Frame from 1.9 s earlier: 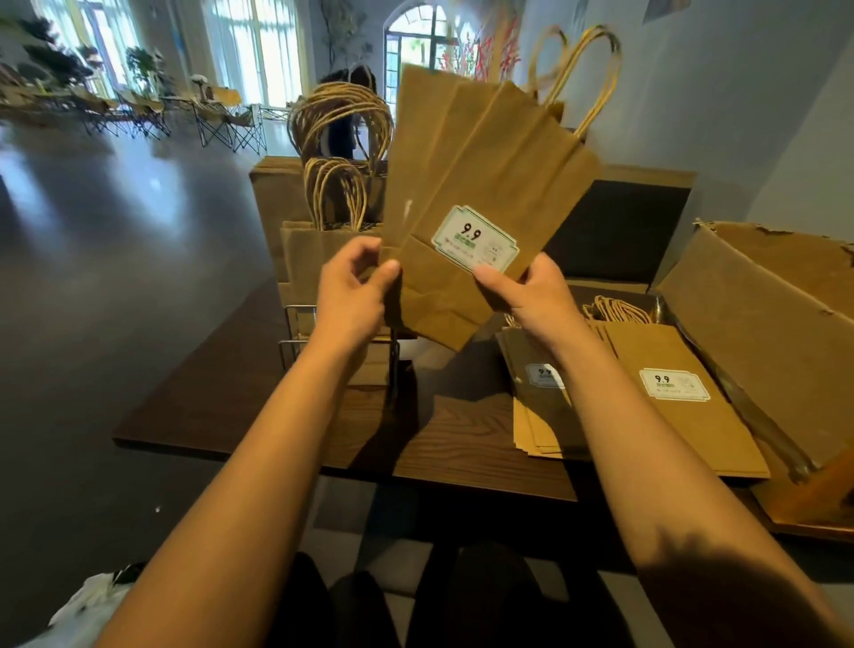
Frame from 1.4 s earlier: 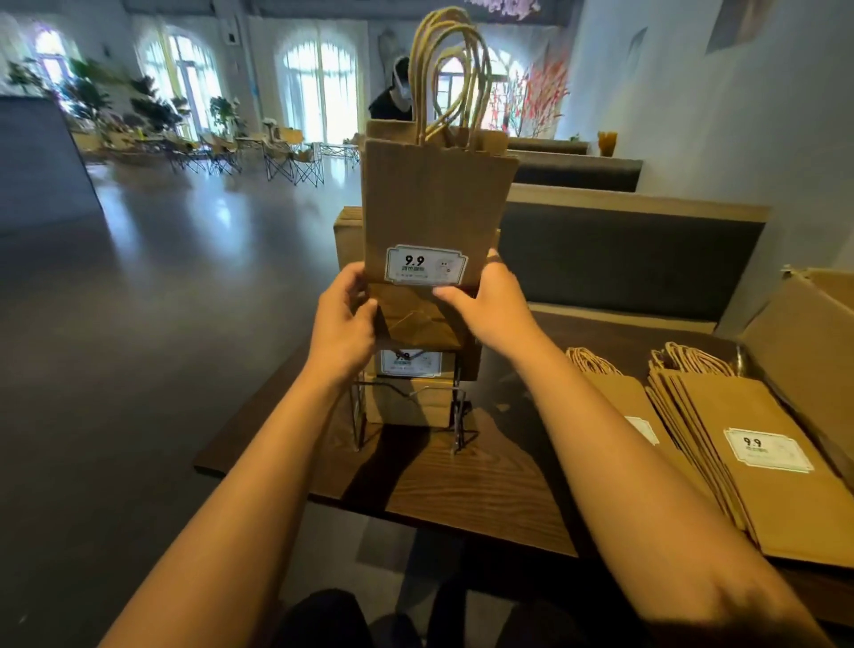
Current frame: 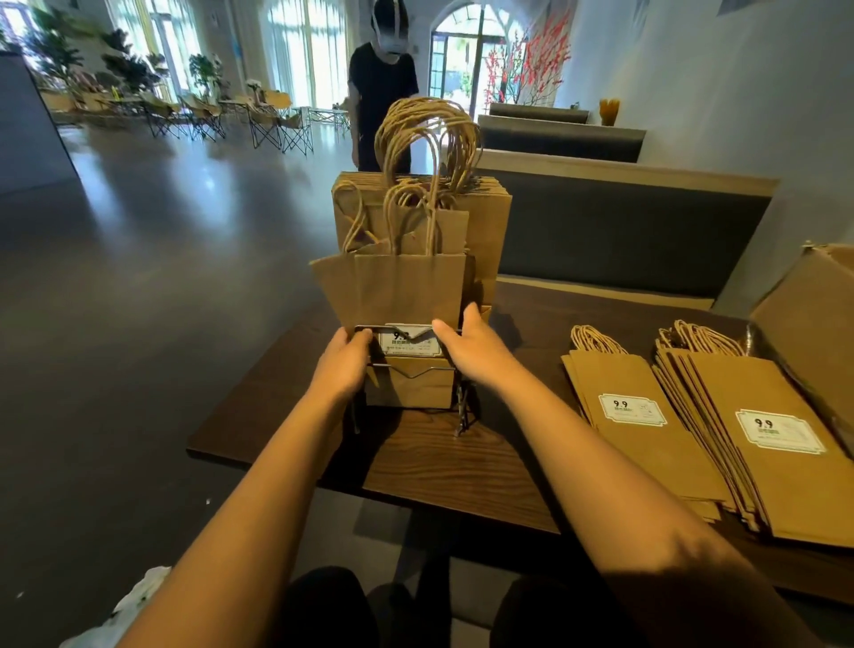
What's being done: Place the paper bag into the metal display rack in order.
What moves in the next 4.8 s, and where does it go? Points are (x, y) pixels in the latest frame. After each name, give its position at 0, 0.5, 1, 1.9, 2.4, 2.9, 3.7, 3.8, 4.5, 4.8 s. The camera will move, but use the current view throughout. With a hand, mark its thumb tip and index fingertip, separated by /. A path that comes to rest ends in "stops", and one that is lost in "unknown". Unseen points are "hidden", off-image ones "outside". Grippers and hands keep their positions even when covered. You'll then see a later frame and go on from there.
bunch of small brown paper bags: (636, 420) (636, 420) (636, 420) (636, 420) (636, 420) (620, 426) (585, 391) (584, 394) (603, 374) (574, 373)
left hand: (367, 327)/(376, 331) (376, 334)/(369, 319) (373, 334)/(350, 319) (390, 323)/(371, 305) (508, 380)/(516, 385) (568, 452)/(564, 419) (530, 437)/(527, 397) (534, 436)/(530, 399) (538, 406)/(546, 367) (533, 419)/(532, 394)
right hand: (434, 316)/(455, 306) (451, 323)/(462, 316) (445, 332)/(451, 311) (552, 337)/(542, 339) (598, 407)/(620, 393) (565, 419)/(605, 399) (617, 413)/(650, 383) (608, 412)/(647, 382) (602, 382)/(623, 366) (584, 390)/(592, 372)

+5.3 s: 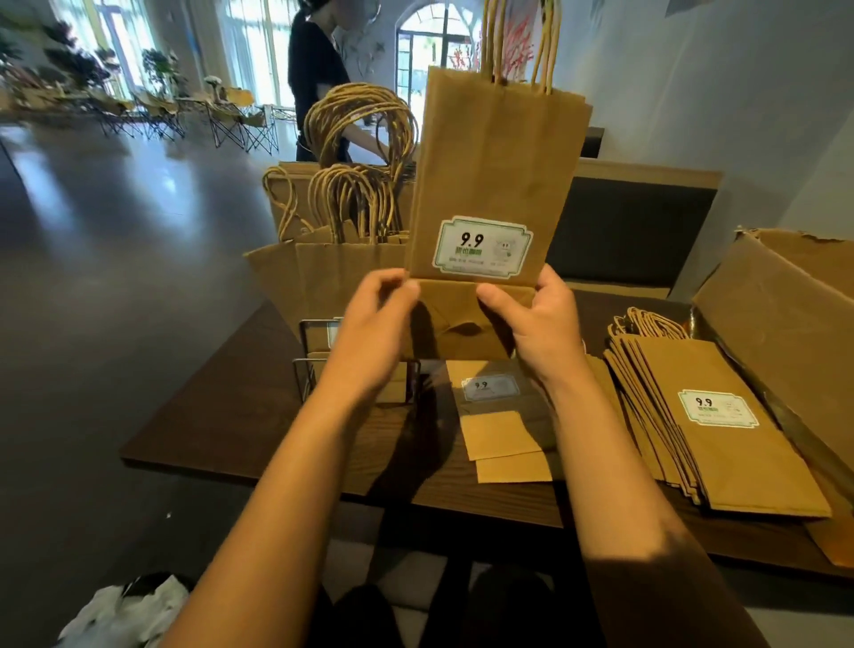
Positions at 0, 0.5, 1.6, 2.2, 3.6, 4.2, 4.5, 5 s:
bunch of small brown paper bags: (488, 218) (376, 196) (359, 295) (364, 303) (361, 332) stops
bunch of small brown paper bags: (502, 417) (502, 417) (502, 417) (502, 417) (502, 417) (515, 405) (520, 403) (534, 371)
left hand: (408, 280)/(416, 274) (338, 334)/(332, 313) (326, 341)/(321, 333) (327, 340)/(310, 330) (440, 365)/(431, 376) (492, 424)/(482, 407) (491, 413)/(482, 401) (476, 376)/(461, 367)
right hand: (479, 286)/(498, 257) (392, 255)/(399, 242) (401, 304)/(397, 315) (412, 301)/(429, 298) (497, 379)/(511, 362) (510, 406)/(544, 375) (517, 400)/(534, 371) (537, 375)/(538, 357)

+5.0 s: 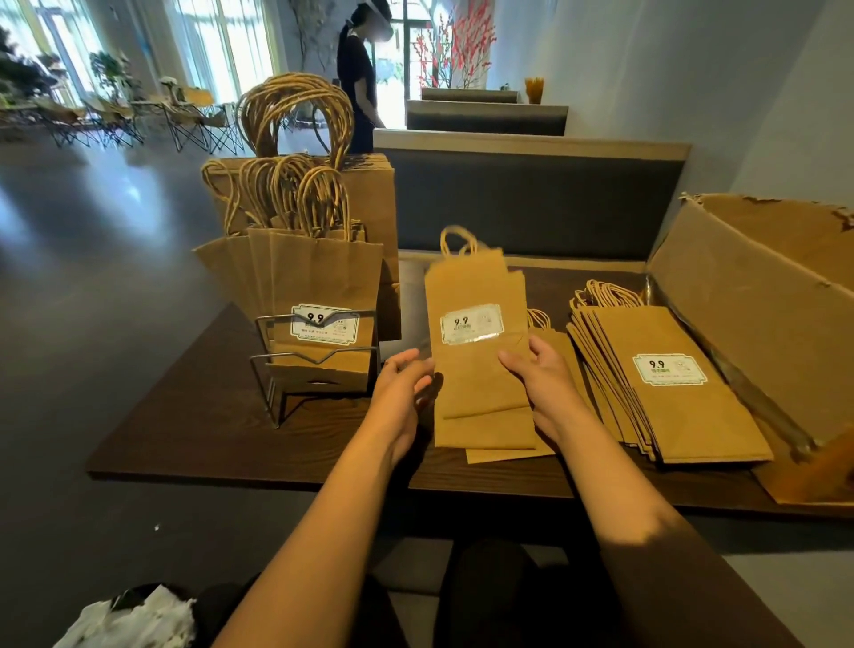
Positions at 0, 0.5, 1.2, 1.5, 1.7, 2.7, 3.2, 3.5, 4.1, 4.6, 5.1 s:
bunch of small brown paper bags: (478, 347) (449, 347) (402, 185) (347, 182) (342, 186) (341, 184) (349, 207) (351, 237) (321, 236) (330, 249) (326, 284)
left hand: (438, 359)/(425, 352) (432, 375)/(425, 346) (270, 289)/(285, 296) (265, 323)/(290, 357) (251, 325)/(279, 347) (263, 327)/(280, 342) (276, 324)/(284, 324) (273, 326)/(272, 326) (270, 330)/(278, 328) (260, 328)/(274, 353) (265, 326)/(263, 318)
right hand: (497, 353)/(498, 336) (457, 356)/(464, 346) (390, 263)/(401, 242) (349, 249)/(358, 228) (343, 247)/(357, 225) (341, 249)/(351, 229) (350, 265)/(364, 246) (356, 289)/(362, 272) (347, 277)/(348, 267) (350, 291)/(348, 283) (356, 295)/(352, 314)

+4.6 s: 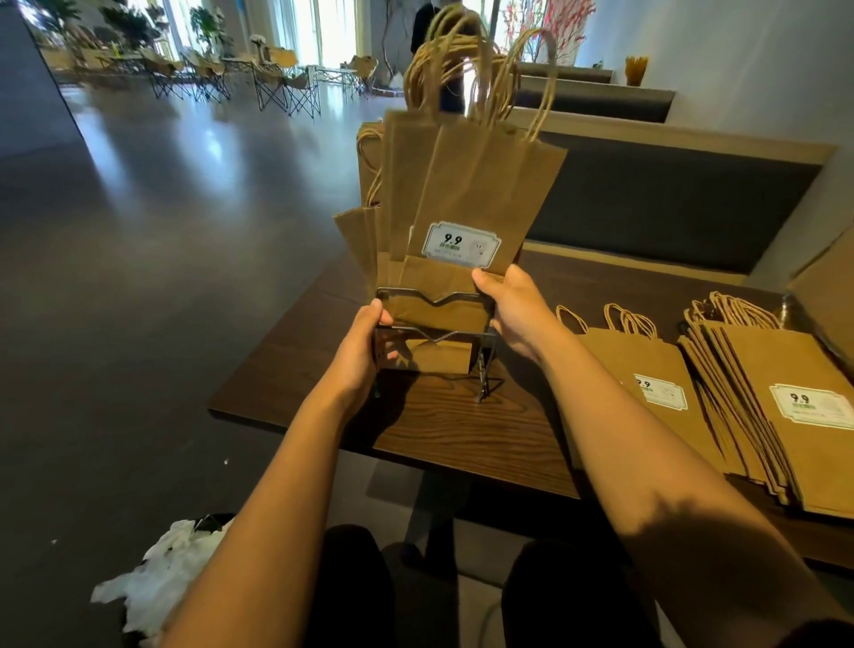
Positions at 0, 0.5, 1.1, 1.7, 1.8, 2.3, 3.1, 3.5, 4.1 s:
bunch of small brown paper bags: (460, 227) (453, 263) (449, 287) (450, 288) (450, 289) (457, 293) stops
bunch of small brown paper bags: (647, 394) (647, 394) (647, 394) (647, 394) (647, 394) (647, 394) (613, 395) (608, 405) (639, 372)
left hand: (389, 300)/(394, 326) (389, 298)/(382, 289) (379, 295)/(384, 285) (407, 310)/(376, 279) (408, 304)/(381, 279) (507, 326)/(508, 326) (552, 403)/(535, 384) (570, 418)/(557, 386) (563, 388)/(537, 365)
right hand: (471, 273)/(468, 264) (480, 278)/(464, 296) (491, 285)/(497, 308) (488, 294)/(501, 295) (497, 297)/(507, 294) (576, 369)/(599, 357) (600, 389)/(634, 381) (599, 390)/(623, 357) (650, 398)/(694, 355)

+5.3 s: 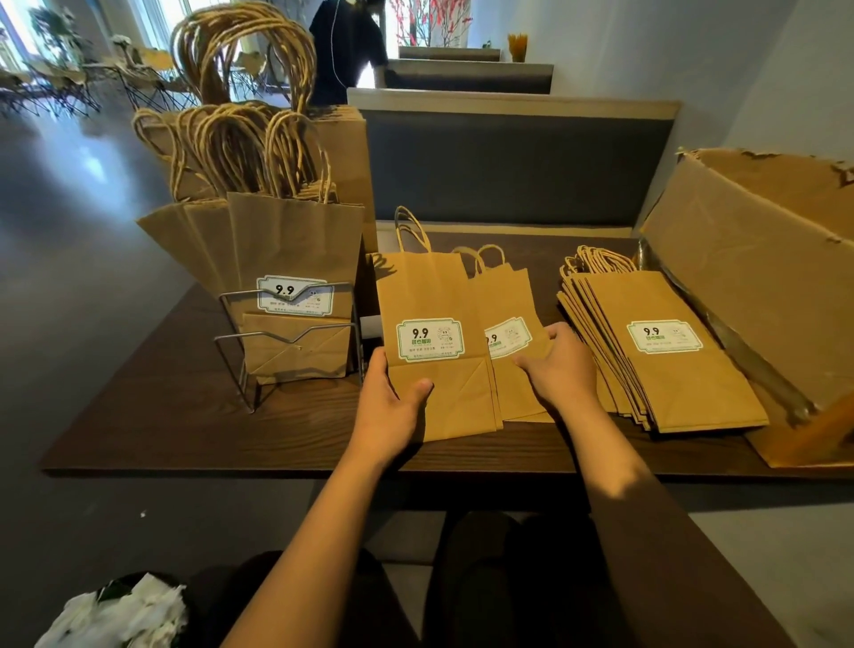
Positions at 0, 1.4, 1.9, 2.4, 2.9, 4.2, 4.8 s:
bunch of small brown paper bags: (451, 342) (439, 317) (387, 155) (283, 172) (289, 197) (295, 226) (296, 232)
left hand: (425, 382)/(408, 350) (420, 390)/(404, 346) (257, 265)/(258, 235) (255, 316)/(253, 313) (256, 303)/(263, 307) (250, 314)/(241, 313) (220, 345)/(247, 337)
right hand: (514, 357)/(536, 341) (437, 388)/(450, 362) (382, 261)/(390, 265) (321, 246)/(323, 221) (317, 278)/(327, 264) (340, 257)/(343, 255) (344, 251)/(345, 250)

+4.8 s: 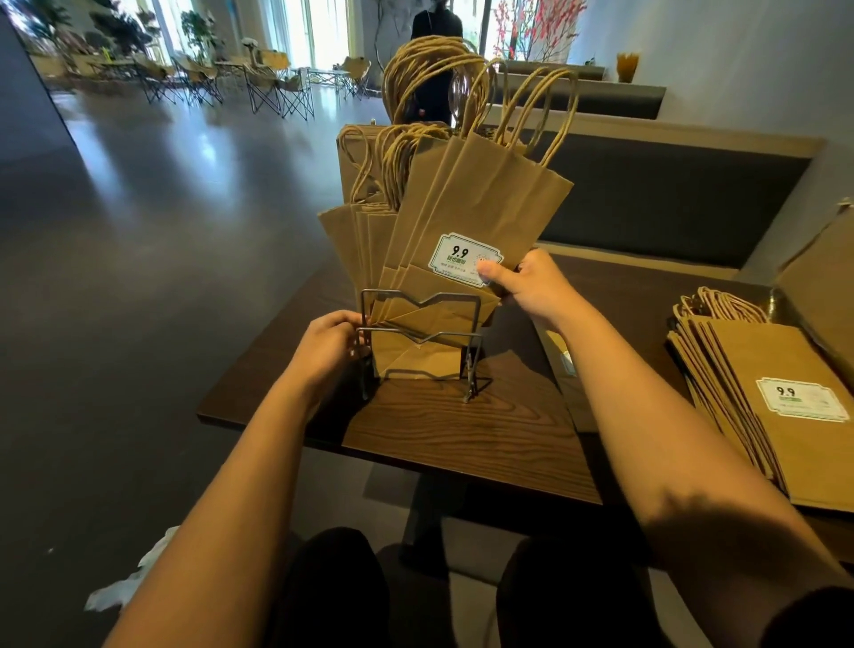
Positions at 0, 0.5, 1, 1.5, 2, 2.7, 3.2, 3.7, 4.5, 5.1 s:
bunch of small brown paper bags: (460, 247) (449, 272) (446, 270) (442, 273) (436, 276) (447, 282) (434, 293) (428, 314) (430, 295) (436, 296)
left hand: (352, 335)/(375, 331) (367, 337)/(373, 331) (386, 381)/(371, 334) (389, 366)/(376, 348) (368, 341)/(360, 342) (386, 353)/(361, 352) (366, 318)/(363, 319) (379, 308)/(365, 288) (434, 405)/(425, 407) (443, 384)/(433, 356)
right hand: (477, 266)/(475, 264) (470, 281)/(475, 297) (469, 279)/(462, 291) (463, 282)/(463, 303) (470, 283)/(474, 300) (472, 288)/(462, 314) (464, 288)/(470, 310) (471, 286)/(480, 305) (493, 249)/(498, 254) (495, 279)/(503, 274)

